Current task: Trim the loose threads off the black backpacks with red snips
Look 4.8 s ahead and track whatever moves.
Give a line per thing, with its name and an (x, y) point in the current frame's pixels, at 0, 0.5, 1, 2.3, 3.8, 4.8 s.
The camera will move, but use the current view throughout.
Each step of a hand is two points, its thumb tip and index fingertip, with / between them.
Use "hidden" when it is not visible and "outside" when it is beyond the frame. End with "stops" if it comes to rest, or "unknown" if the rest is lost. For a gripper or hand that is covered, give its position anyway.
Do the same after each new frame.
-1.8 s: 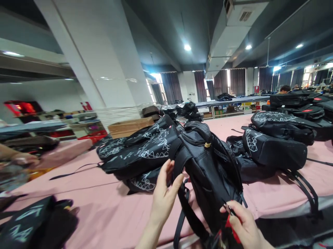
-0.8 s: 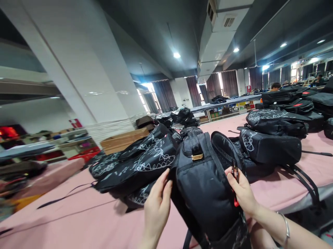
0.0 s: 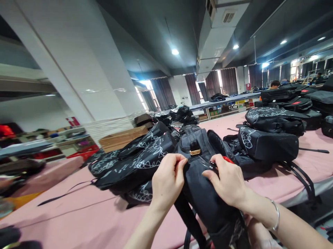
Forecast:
red thread snips: (221, 163) (213, 165) (215, 165) (240, 152) (210, 166) (207, 161)
black backpack with white scribble print: (208, 187) (208, 188) (209, 188) (184, 182) (186, 200) (189, 202)
left hand: (184, 160)/(184, 165) (184, 161)/(185, 167) (185, 162)/(186, 168) (131, 178)/(136, 167) (188, 182)/(185, 182) (183, 176)/(184, 176)
right hand: (210, 168)/(211, 165) (201, 171)/(207, 172) (203, 172)/(207, 174) (233, 153)/(232, 145) (203, 164)/(200, 163) (208, 162)/(201, 161)

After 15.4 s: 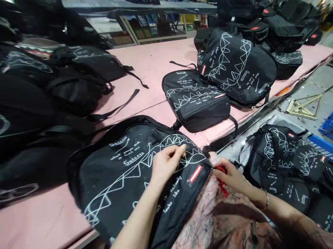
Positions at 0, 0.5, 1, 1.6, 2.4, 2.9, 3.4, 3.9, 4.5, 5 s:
red thread snips: (219, 171) (220, 175) (220, 166) (209, 155) (201, 167) (202, 166) (209, 189) (205, 190) (219, 158) (210, 150)
black backpack with white scribble print: (140, 178) (139, 178) (142, 178) (141, 182) (141, 185) (140, 188) (138, 187) (138, 189) (140, 188) (141, 187)
left hand: (184, 147)/(185, 153) (199, 164)/(200, 166) (178, 161)/(180, 163) (187, 188)/(191, 183) (187, 189)/(188, 185) (185, 190)/(188, 187) (186, 189)/(188, 187) (185, 191)/(187, 189) (208, 207)/(210, 211) (210, 211)/(214, 213)
right hand: (214, 170)/(215, 170) (216, 176)/(215, 173) (216, 168)/(215, 164) (211, 158)/(207, 158) (203, 169)/(199, 170) (205, 170)/(201, 170) (204, 193)/(202, 187) (202, 192)/(202, 195) (214, 158)/(215, 157) (207, 158)/(207, 156)

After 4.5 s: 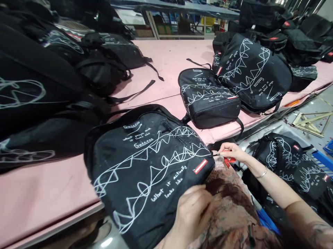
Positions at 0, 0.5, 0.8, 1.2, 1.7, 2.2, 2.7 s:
red thread snips: (225, 156) (218, 147) (218, 146) (212, 148) (207, 153) (207, 155) (207, 157)
black backpack with white scribble print: (150, 169) (151, 169) (150, 170) (150, 172) (149, 173) (148, 174) (148, 177)
left hand: (211, 199)/(213, 203) (212, 204)/(216, 206) (211, 204)/(215, 207) (212, 203)/(216, 205) (212, 205)/(216, 209) (212, 205)/(215, 209) (212, 207)/(214, 212)
right hand: (220, 155)/(221, 155) (214, 154)/(213, 152) (215, 152)/(214, 150) (211, 155)/(210, 154) (205, 163)/(204, 160) (205, 164)/(204, 160) (203, 165)/(203, 161)

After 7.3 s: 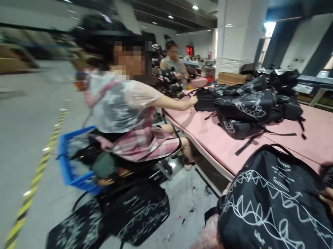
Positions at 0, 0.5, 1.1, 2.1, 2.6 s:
red thread snips: hidden hidden outside (299, 227) (275, 213)
black backpack with white scribble print: (276, 204) (282, 195) (286, 197) (299, 207) (302, 208)
left hand: (257, 241)/(271, 236) (268, 211)/(271, 202) (245, 221)/(246, 224) (264, 214)/(260, 200) (261, 214)/(267, 209)

